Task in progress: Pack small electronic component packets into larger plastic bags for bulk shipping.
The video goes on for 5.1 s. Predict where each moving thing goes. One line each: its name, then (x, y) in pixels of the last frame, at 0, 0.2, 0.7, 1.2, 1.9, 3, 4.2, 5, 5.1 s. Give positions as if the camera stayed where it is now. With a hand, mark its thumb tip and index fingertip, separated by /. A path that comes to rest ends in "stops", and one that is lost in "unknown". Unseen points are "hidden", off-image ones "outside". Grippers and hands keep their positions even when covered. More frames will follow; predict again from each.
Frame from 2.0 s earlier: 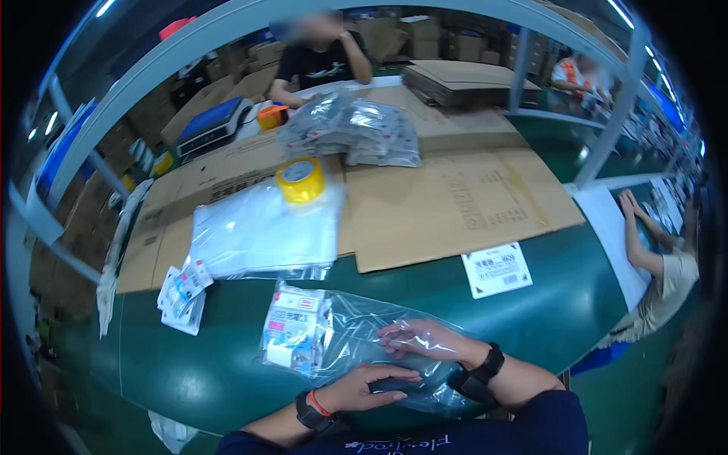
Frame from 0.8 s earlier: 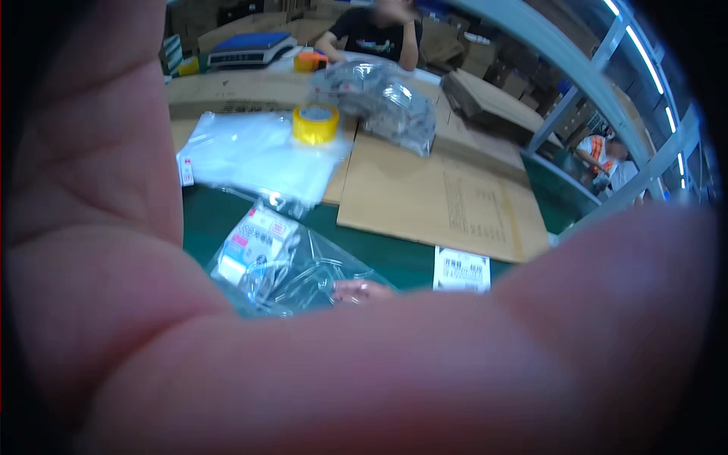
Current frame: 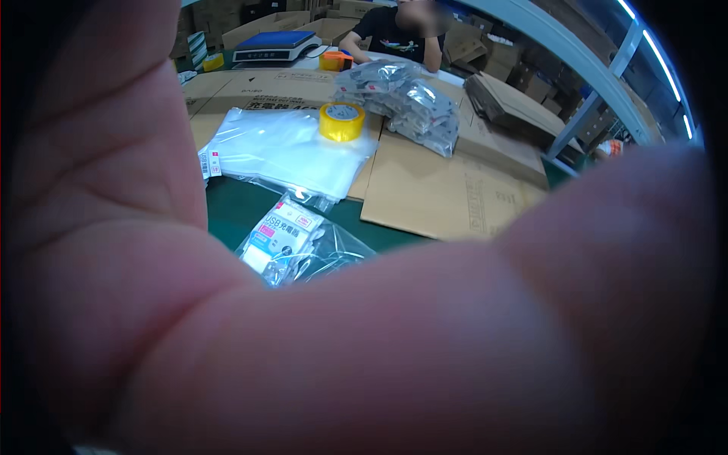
clear plastic bag with USB charger packets: (313, 250) (344, 316) (330, 269) (325, 276) (325, 274) (323, 276) (332, 291) (343, 296) (343, 296)
right hand: (363, 291)/(352, 280) (362, 289)/(353, 278) (365, 292)/(356, 278) (365, 293)/(356, 280) (366, 292)/(357, 279) (365, 294)/(356, 282) (412, 277)/(405, 251) (481, 321)/(484, 295) (483, 325)/(485, 300)

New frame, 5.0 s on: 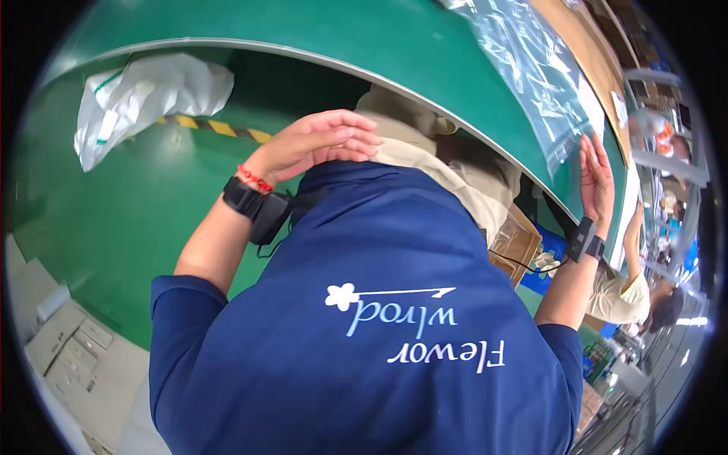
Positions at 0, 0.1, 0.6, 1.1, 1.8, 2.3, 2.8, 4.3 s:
left hand: (350, 128)/(375, 128) (350, 126)/(375, 127) (415, 172)/(439, 162) (427, 166)/(449, 158) unknown
right hand: (592, 154)/(592, 134) (594, 158)/(593, 138) (595, 163)/(595, 151) (591, 160)/(591, 149) (588, 162)/(587, 153) (589, 159)/(587, 149) (590, 157)/(589, 147) (586, 141)/(585, 128)

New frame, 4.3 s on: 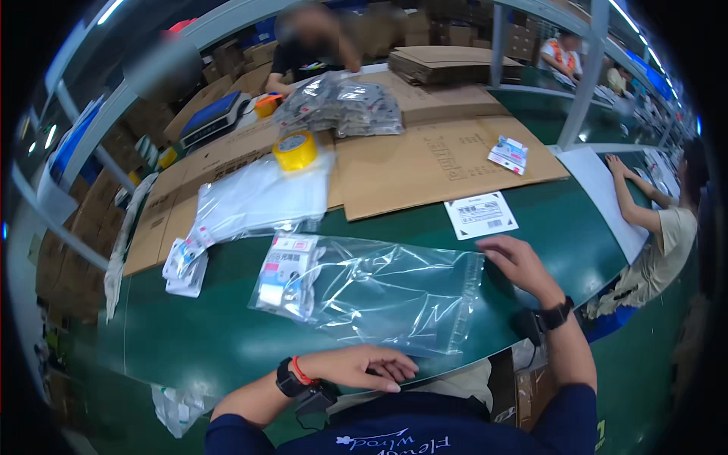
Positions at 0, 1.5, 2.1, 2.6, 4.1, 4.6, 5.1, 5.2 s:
left hand: (392, 388)/(414, 369) (375, 395)/(407, 376) stops
right hand: (489, 255)/(480, 245) (429, 240)/(423, 216) (438, 232)/(437, 212) (446, 225)/(441, 212) (442, 242)/(430, 224) (442, 242)/(432, 224) (433, 244)/(425, 227) (433, 244)/(425, 227)

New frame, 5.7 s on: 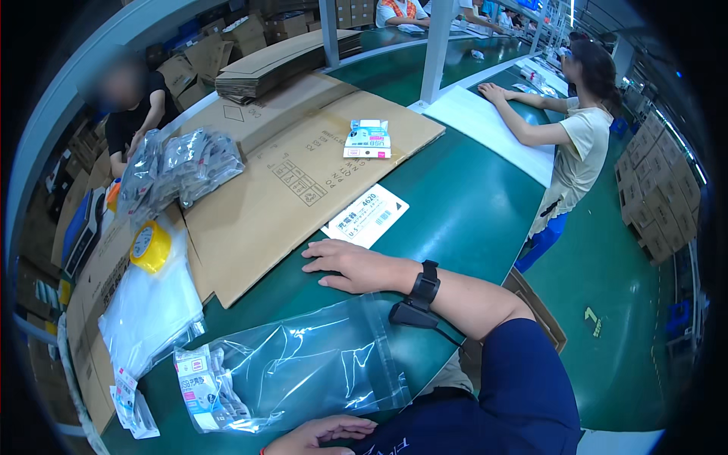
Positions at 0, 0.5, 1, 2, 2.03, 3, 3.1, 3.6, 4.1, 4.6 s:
right hand: (325, 284)/(307, 270) (324, 284)/(307, 270) (329, 279)/(310, 266) (336, 278)/(315, 266) (336, 278)/(315, 266) (338, 278)/(316, 265) (337, 277)/(315, 264) stops

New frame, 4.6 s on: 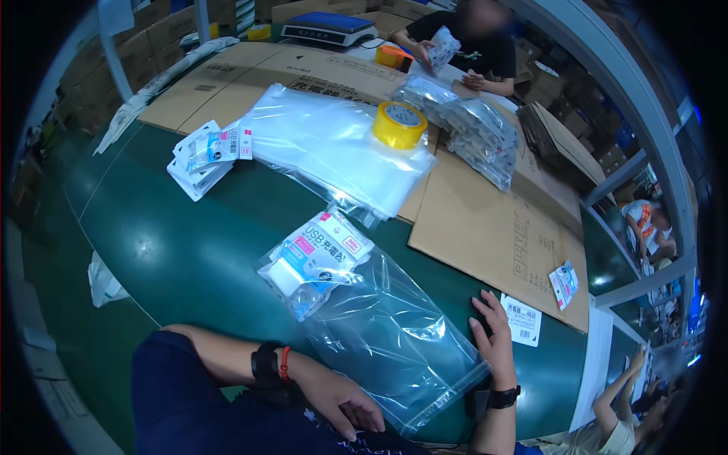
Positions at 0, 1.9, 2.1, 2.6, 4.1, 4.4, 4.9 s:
left hand: (351, 437)/(382, 430) (365, 438)/(387, 432) (368, 438)/(388, 434) (351, 436)/(377, 431) (324, 423)/(362, 419) stops

